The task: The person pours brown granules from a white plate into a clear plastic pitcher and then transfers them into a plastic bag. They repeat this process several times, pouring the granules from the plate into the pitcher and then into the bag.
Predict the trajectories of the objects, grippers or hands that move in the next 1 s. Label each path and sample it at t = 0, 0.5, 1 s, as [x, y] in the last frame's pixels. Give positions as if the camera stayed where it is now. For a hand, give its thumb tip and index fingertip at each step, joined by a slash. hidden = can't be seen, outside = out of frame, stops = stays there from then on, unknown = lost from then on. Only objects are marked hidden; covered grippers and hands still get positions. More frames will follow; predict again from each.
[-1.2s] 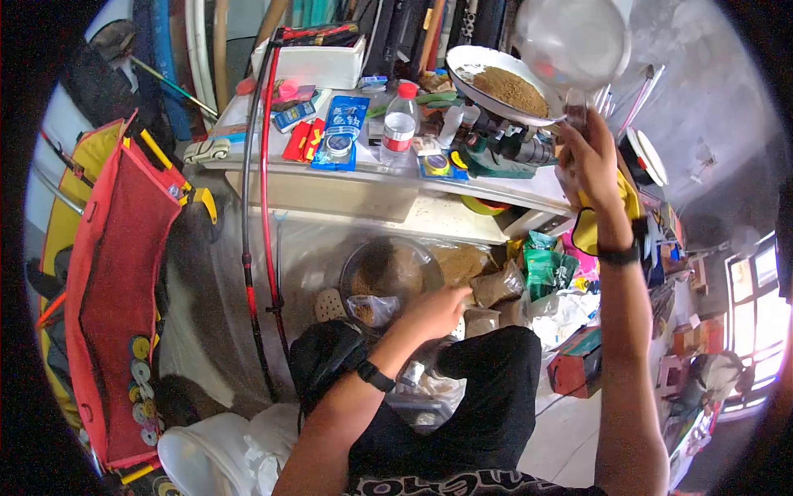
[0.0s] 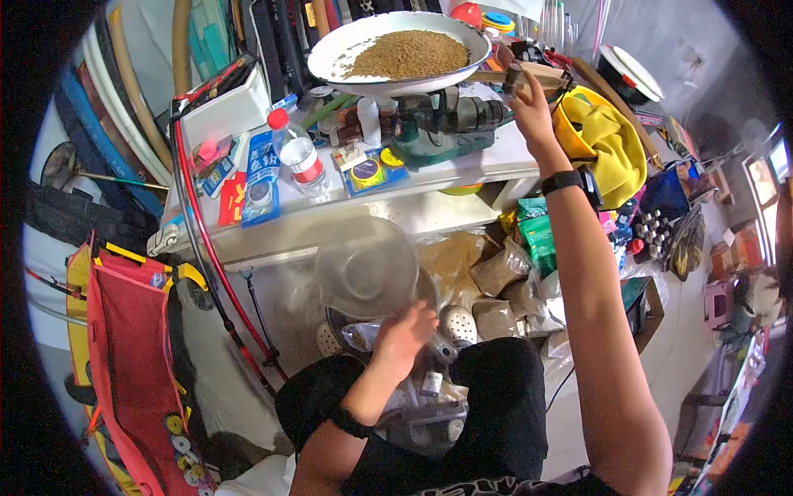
clear plastic pitcher with handle: [368, 269] [382, 269] [399, 265]
small metal sliding scale weight: [513, 78] [497, 76] [485, 77]
left hand: [412, 307]/[421, 306] [421, 310]/[431, 307] [434, 309]/[442, 308]
right hand: [509, 102]/[525, 71] [493, 101]/[507, 70] [483, 105]/[499, 73]

